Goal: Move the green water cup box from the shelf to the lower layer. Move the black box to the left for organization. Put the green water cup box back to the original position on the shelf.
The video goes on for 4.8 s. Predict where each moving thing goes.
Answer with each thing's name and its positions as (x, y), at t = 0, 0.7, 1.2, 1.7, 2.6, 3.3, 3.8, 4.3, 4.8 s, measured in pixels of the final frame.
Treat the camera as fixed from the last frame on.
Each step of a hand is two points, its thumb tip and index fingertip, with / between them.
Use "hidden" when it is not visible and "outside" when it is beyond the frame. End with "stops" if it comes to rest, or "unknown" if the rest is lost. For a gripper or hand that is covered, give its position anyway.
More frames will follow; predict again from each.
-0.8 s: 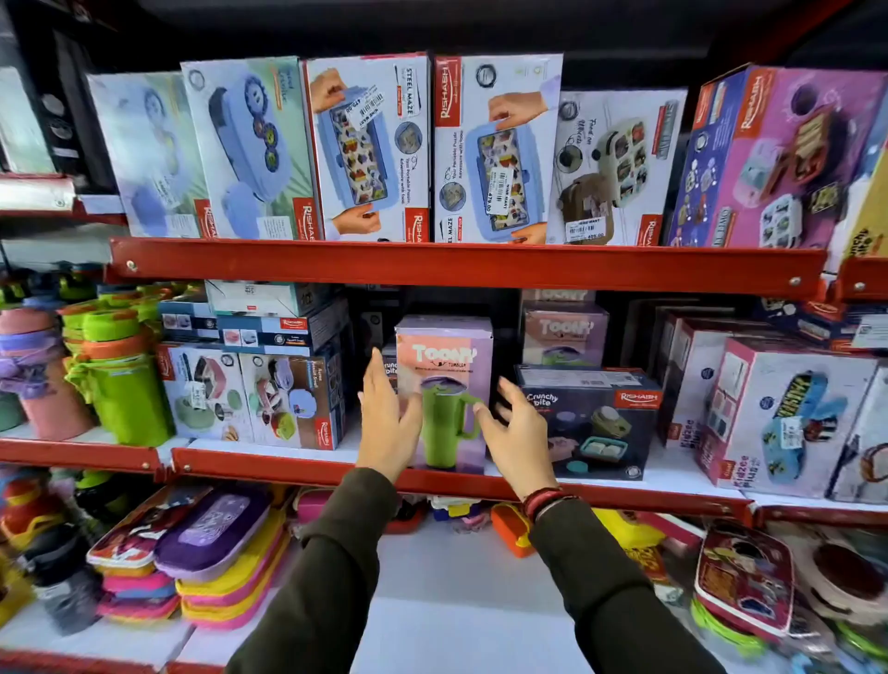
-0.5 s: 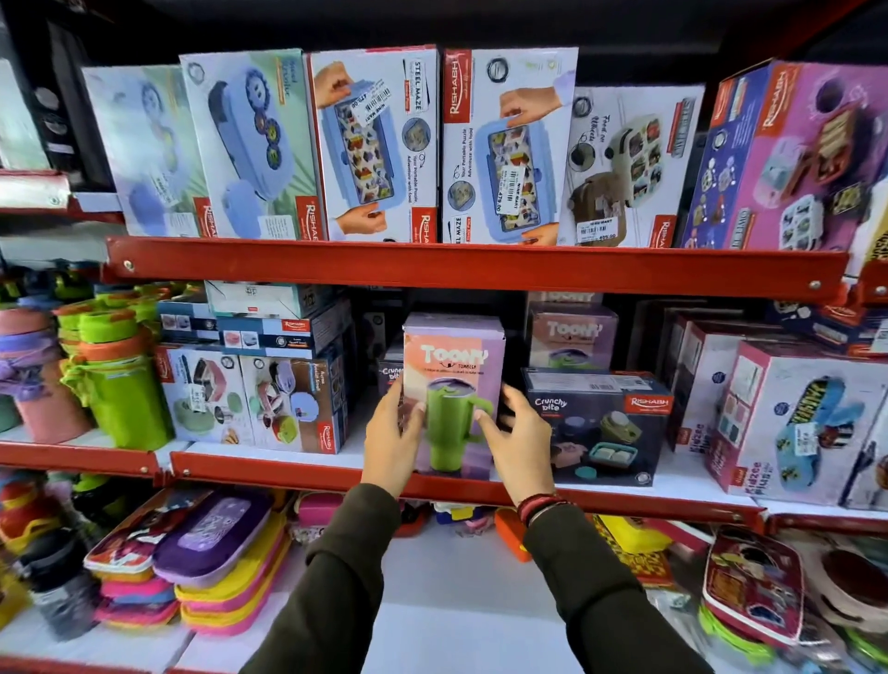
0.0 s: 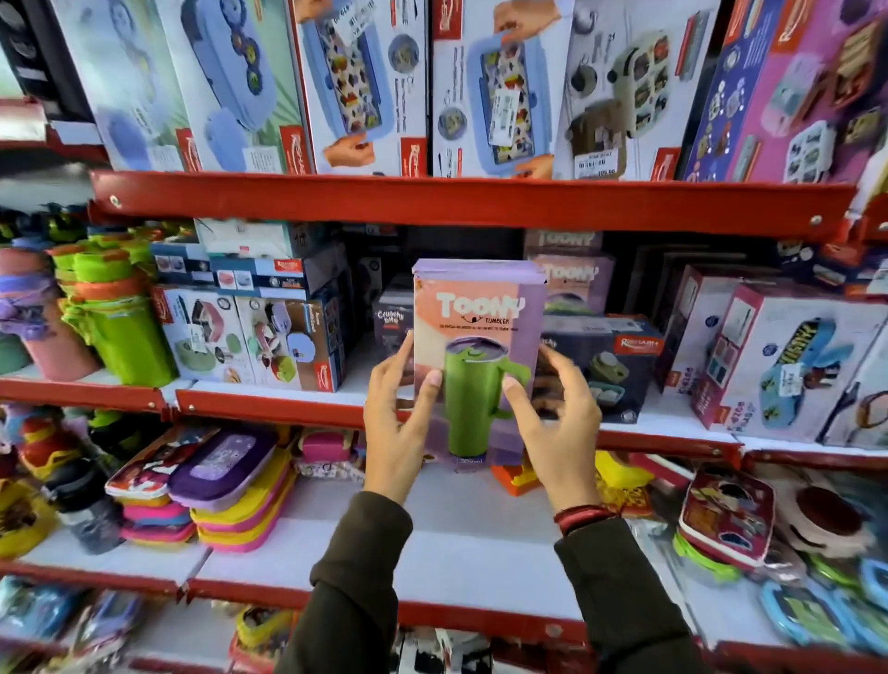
purple Toony green tumbler box: (476, 364) (505, 522) (505, 528) stops
black Crunchy Bite lunchbox box: (599, 368) (599, 368) (599, 368) (599, 368) (556, 350) (499, 362) (428, 347) (422, 358) (421, 360)
left hand: (433, 376)/(412, 336) (475, 547)/(462, 509) (473, 556)/(462, 520) (467, 444)/(463, 404) (486, 364)/(471, 334) (432, 372)/(416, 344) (370, 373)/(353, 344) (370, 385)/(351, 353) (407, 452)/(398, 427)
right hand: (510, 377)/(532, 346) (530, 552)/(548, 523) (540, 558)/(546, 531) (619, 475)/(616, 442) (610, 384)/(635, 354) (551, 390)/(577, 364) (481, 381)/(497, 360) (475, 390)/(491, 369) (552, 454)/(554, 444)

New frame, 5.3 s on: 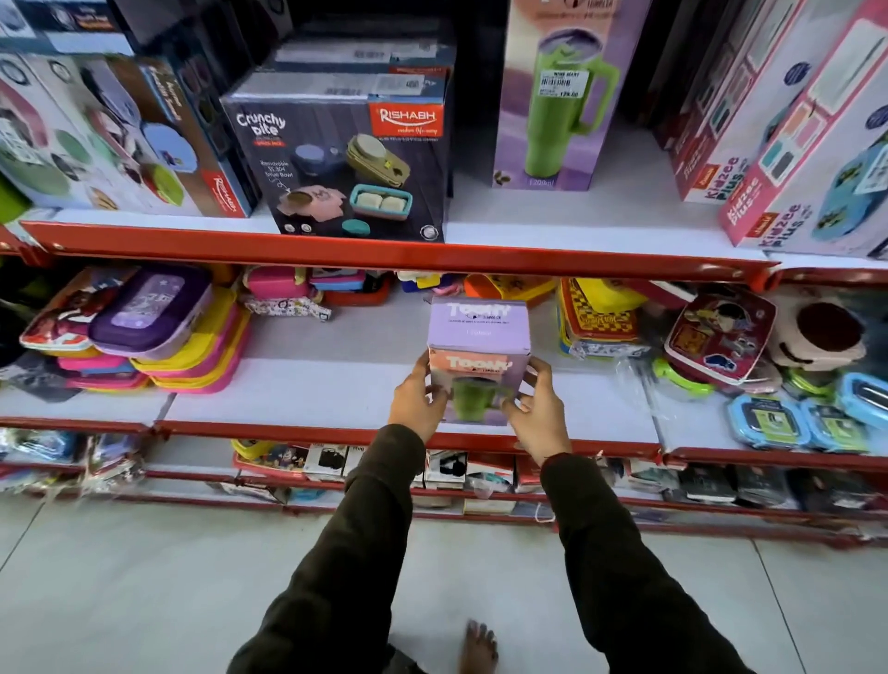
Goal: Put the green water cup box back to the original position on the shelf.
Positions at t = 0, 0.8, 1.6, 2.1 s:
purple Toony green tumbler box: (476, 366) (538, 278) (594, 121) (574, 126)
left hand: (444, 391)/(433, 352) (469, 314)/(448, 250) (515, 173)/(495, 80) (517, 158)/(501, 83)
right hand: (501, 404)/(519, 362) (607, 300)/(634, 254) (669, 147)/(725, 63) (625, 147)/(652, 107)

